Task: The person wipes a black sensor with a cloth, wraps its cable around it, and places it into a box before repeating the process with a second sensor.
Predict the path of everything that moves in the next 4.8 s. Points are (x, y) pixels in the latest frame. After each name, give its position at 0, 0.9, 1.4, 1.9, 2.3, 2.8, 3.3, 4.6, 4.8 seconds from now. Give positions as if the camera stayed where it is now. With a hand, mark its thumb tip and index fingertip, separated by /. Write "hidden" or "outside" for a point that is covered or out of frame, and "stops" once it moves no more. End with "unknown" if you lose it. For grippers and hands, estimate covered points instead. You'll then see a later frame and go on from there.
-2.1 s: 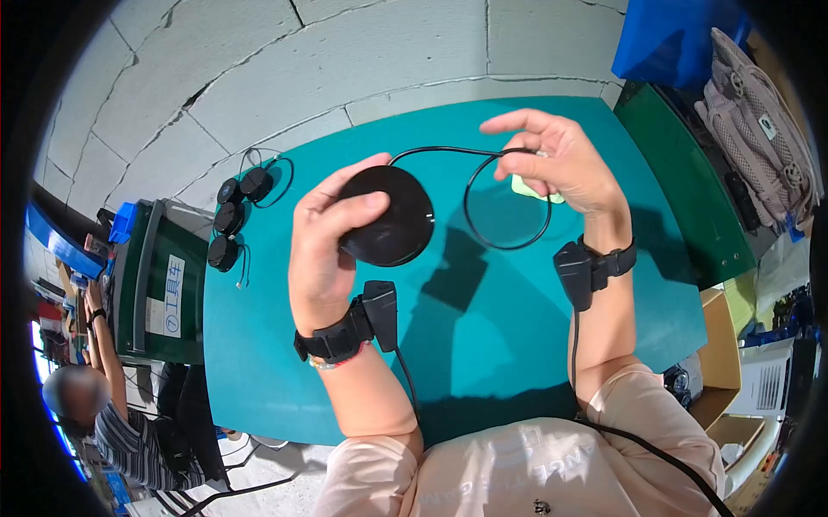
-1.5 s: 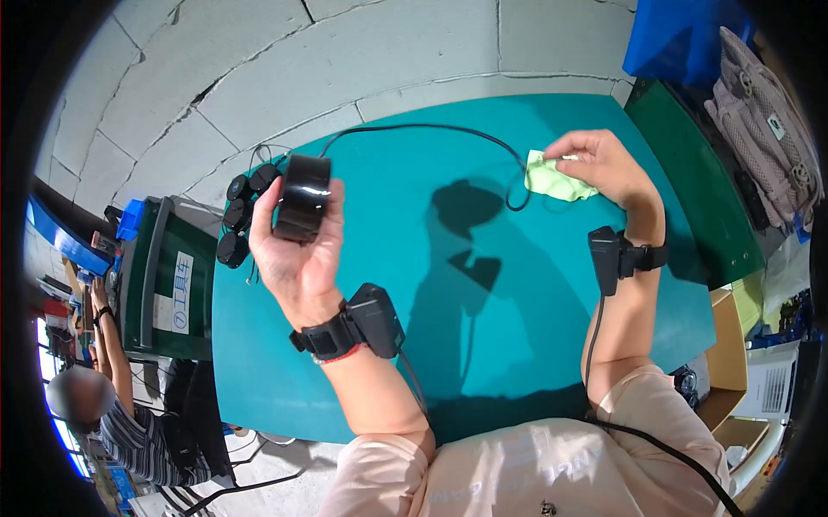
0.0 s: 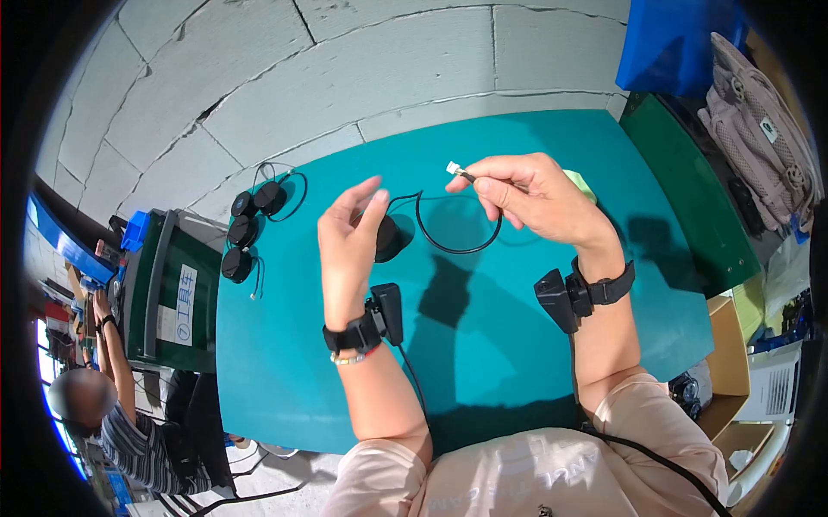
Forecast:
round black sensor with cable: (386, 238) (389, 241) (396, 240) (397, 197) (424, 201) (393, 194) (425, 169) (438, 282) (440, 277)
light green cloth: (580, 186) (580, 186) (580, 186) (580, 186) (580, 186) (580, 186) (533, 179) (440, 271) (442, 260)
left hand: (385, 197)/(376, 183) (388, 182)/(351, 155) (411, 266)/(381, 217) (356, 182)/(393, 179) (414, 182)/(420, 174) (361, 173)/(401, 195) (416, 179)/(414, 177) (423, 268)/(428, 260) (423, 266)/(422, 257)
right hand: (477, 181)/(454, 184) (441, 237)/(446, 240) (570, 98)/(546, 104) (538, 113)/(518, 107) (513, 137)/(502, 141) (534, 156)/(549, 128) (539, 174)/(548, 171) (440, 267)/(441, 258) (447, 260)/(446, 250)

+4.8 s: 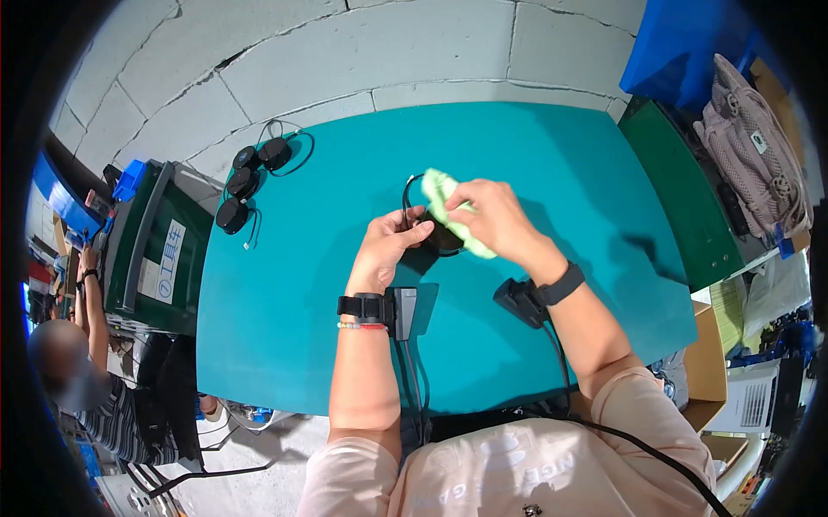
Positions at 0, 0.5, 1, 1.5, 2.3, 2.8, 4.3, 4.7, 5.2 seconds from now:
round black sensor with cable: (442, 234) (444, 233) (443, 229) (446, 219) (429, 214) (428, 192) (360, 212) (380, 219) (386, 225)
light green cloth: (452, 211) (454, 215) (526, 183) stops
left hand: (428, 221)/(427, 215) (428, 221)/(426, 210) (421, 210)/(421, 201) (428, 190)/(418, 173) (432, 209)/(417, 185) (418, 169)/(417, 171) (332, 209)/(391, 217) (352, 212)/(383, 210) (366, 210)/(385, 210)
right hand: (454, 214)/(453, 206) (454, 215)/(446, 191) (477, 192)/(483, 143) (447, 210)/(444, 187) (442, 203)/(436, 190) (446, 187)/(445, 175) (501, 211)/(494, 195) (528, 194)/(516, 177) (499, 233)/(498, 213)

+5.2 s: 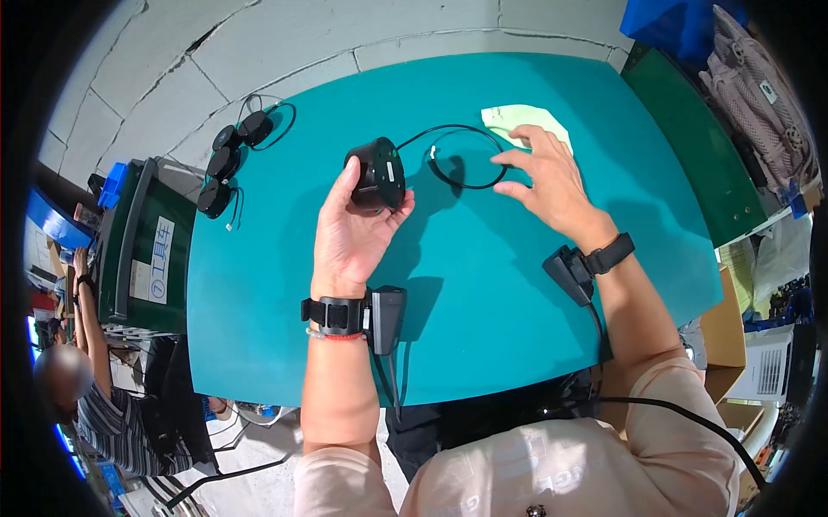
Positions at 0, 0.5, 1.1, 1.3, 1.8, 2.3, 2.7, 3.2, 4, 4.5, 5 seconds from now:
round black sensor with cable: (375, 176) (375, 178) (311, 141) (328, 120) (351, 116) (325, 182) (369, 184) (394, 192) (469, 178) (455, 203) (452, 205)
left hand: (350, 160)/(373, 161) (342, 162)/(379, 165) (273, 134)/(308, 131) (322, 111)/(328, 125) (378, 105)/(328, 113) (303, 177)/(328, 176) (344, 173)/(373, 171) (404, 204)/(369, 164) (383, 190)/(393, 190) (439, 220)/(432, 183) (452, 221)/(431, 169)
right hand: (509, 181)/(507, 159) (500, 150)/(491, 151) (422, 265)/(434, 242) (424, 261)/(443, 239) (420, 265)/(438, 244) (513, 137)/(494, 131) (540, 126)/(517, 136) (514, 141)/(493, 138) (502, 162)/(473, 146) (481, 189)/(454, 166) (482, 185)/(453, 188)

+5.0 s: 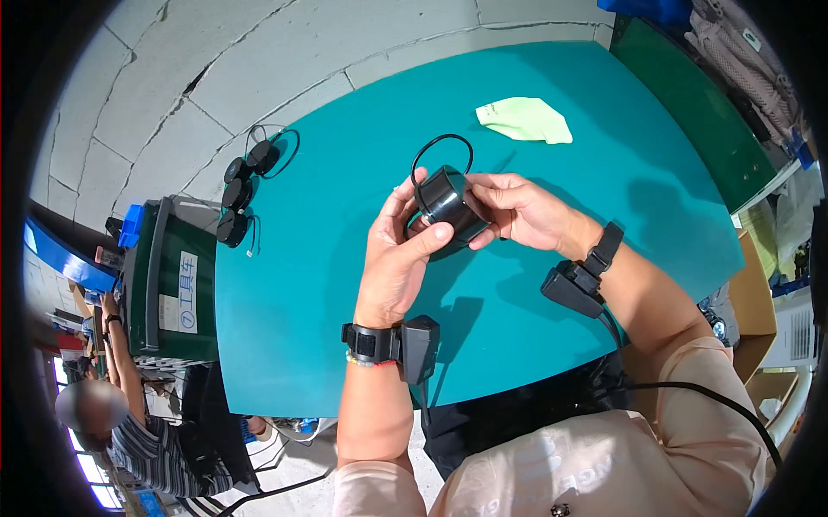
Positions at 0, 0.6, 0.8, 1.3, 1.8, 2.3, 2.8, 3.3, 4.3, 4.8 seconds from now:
round black sensor with cable: (452, 206) (465, 203) (465, 203) (475, 194) (479, 197) (481, 198) (475, 196) (455, 193) (435, 214) (425, 212)
left hand: (450, 221)/(426, 175) (455, 219)/(441, 195) (451, 214)/(442, 193) (453, 217)/(445, 185) (442, 213)/(444, 188) (445, 214)/(443, 187) (454, 214)/(448, 185) (455, 219)/(427, 177) (392, 195)/(431, 185) (404, 194)/(421, 191)
right hand: (478, 182)/(452, 189) (489, 159)/(449, 220) (490, 155)/(453, 225) (495, 146)/(473, 212) (497, 146)/(477, 211) (497, 146)/(480, 211) (498, 148)/(467, 208) (483, 167)/(449, 196) (458, 218)/(459, 188) (462, 191)/(455, 190)

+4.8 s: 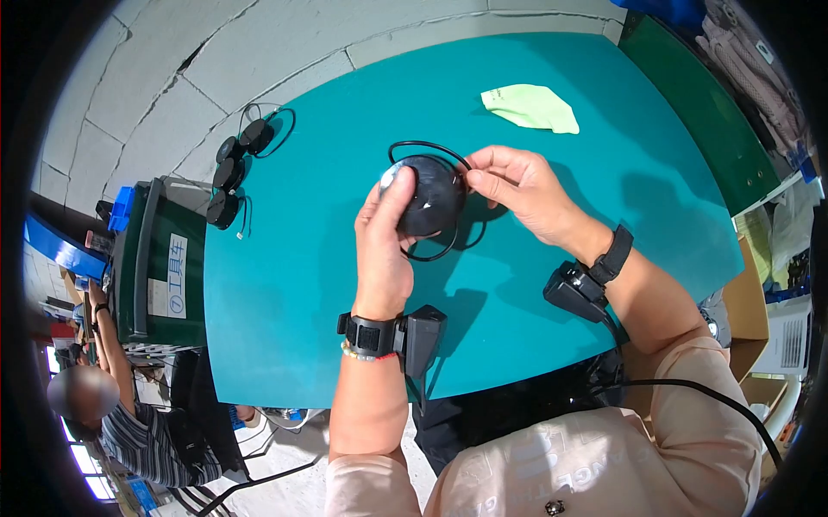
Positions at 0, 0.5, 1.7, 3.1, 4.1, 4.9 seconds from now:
round black sensor with cable: (428, 195) (387, 203) (324, 202) (433, 197) (797, 249) hidden
left hand: (406, 175)/(423, 174) (341, 183)/(388, 167) (297, 195)/(328, 180) (424, 180)/(419, 161) (396, 189)/(408, 180) unknown
right hand: (469, 175)/(461, 173) (487, 153)/(474, 170) (485, 159)/(511, 181) (461, 173)/(457, 200) (795, 271)/(789, 259) unknown

